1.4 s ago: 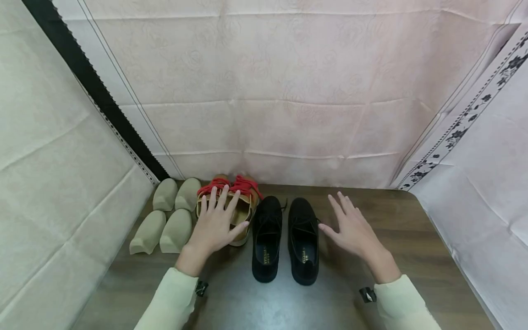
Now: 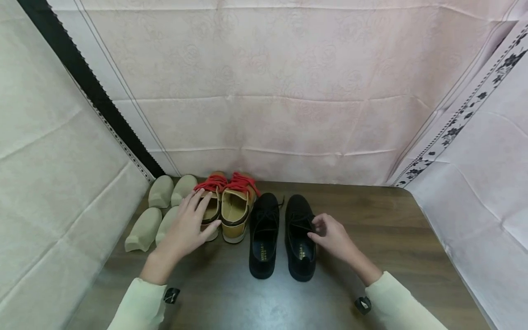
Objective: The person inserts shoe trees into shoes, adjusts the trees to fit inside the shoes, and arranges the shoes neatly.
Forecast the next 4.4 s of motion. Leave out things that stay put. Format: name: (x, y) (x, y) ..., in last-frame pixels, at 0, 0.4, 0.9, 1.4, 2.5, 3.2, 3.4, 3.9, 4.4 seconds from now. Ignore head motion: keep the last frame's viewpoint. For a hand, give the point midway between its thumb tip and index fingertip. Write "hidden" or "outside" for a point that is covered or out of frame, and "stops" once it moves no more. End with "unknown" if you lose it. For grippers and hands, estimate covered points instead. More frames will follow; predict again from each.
beige shoe tree: (167, 224) (167, 224) (167, 224) (167, 224) (175, 223) (175, 222) (174, 220) (173, 214) (176, 209)
left hand: (214, 207) (197, 206) (182, 209) (174, 223) (164, 232) (162, 232) (161, 231) (159, 226) (160, 222)

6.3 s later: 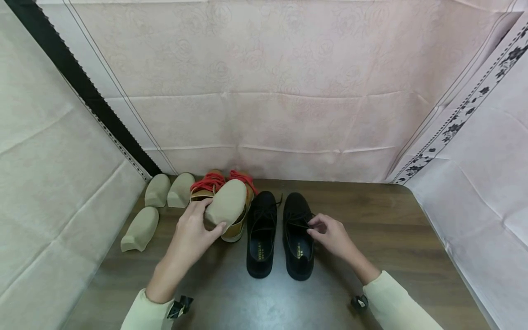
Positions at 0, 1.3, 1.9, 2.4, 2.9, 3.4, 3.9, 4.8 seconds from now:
beige shoe tree: (226, 204) (272, 236) (282, 244) (293, 243) (297, 244) (299, 244) stops
left hand: (217, 212) (262, 239) (275, 244) (289, 243) (295, 243) (298, 241) (300, 238) (301, 233)

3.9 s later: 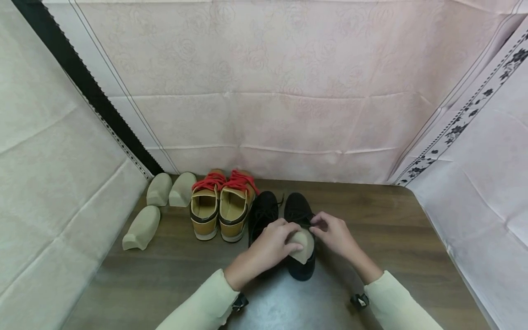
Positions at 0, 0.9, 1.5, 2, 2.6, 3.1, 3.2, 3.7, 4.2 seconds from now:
left hand: (301, 239) (302, 234) (303, 232) (306, 232) (304, 226) (302, 222) stops

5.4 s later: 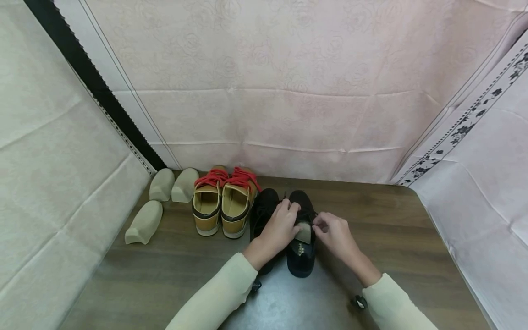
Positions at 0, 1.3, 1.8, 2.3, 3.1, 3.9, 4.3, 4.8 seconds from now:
left hand: (299, 219) (301, 220) (302, 222) (301, 222) (294, 217) (263, 205) (242, 205) (217, 206)
right hand: (311, 226) (310, 225) (310, 224) (311, 225) (310, 224) (300, 229) (297, 233) (310, 233)

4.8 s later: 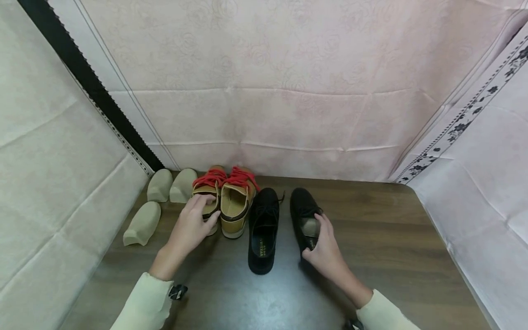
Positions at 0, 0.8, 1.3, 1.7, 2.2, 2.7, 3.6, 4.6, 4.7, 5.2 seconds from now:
beige shoe tree: (309, 227) (325, 227) (334, 222) (346, 219) (363, 217) (372, 213) (380, 209) stops
black lace-up shoe: (306, 225) (322, 223) (330, 219) (341, 217) (358, 215) (367, 212) (376, 210) stops
left hand: (216, 206) (213, 209) (213, 210) (210, 211) (201, 214) (217, 220) (291, 234) (281, 230) (277, 229) (256, 225)
right hand: (309, 231) (327, 235) (339, 234) (352, 232) (367, 232) (376, 228) (383, 222) (368, 209) (359, 208) (319, 213)

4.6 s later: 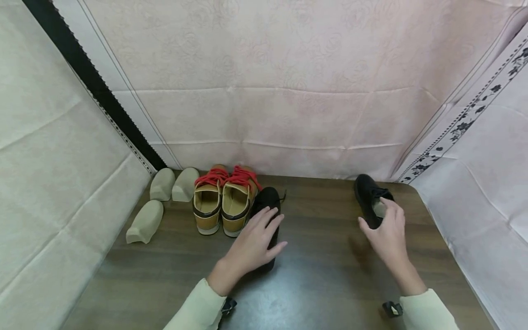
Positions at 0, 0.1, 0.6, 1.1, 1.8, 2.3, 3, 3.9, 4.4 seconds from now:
left hand: (282, 229) (278, 228) (257, 224) (243, 220) (214, 216) (197, 218) (166, 220) (137, 225) (139, 227)
right hand: (369, 208) (361, 207) (321, 212) (289, 222) (276, 224) (281, 223) stops

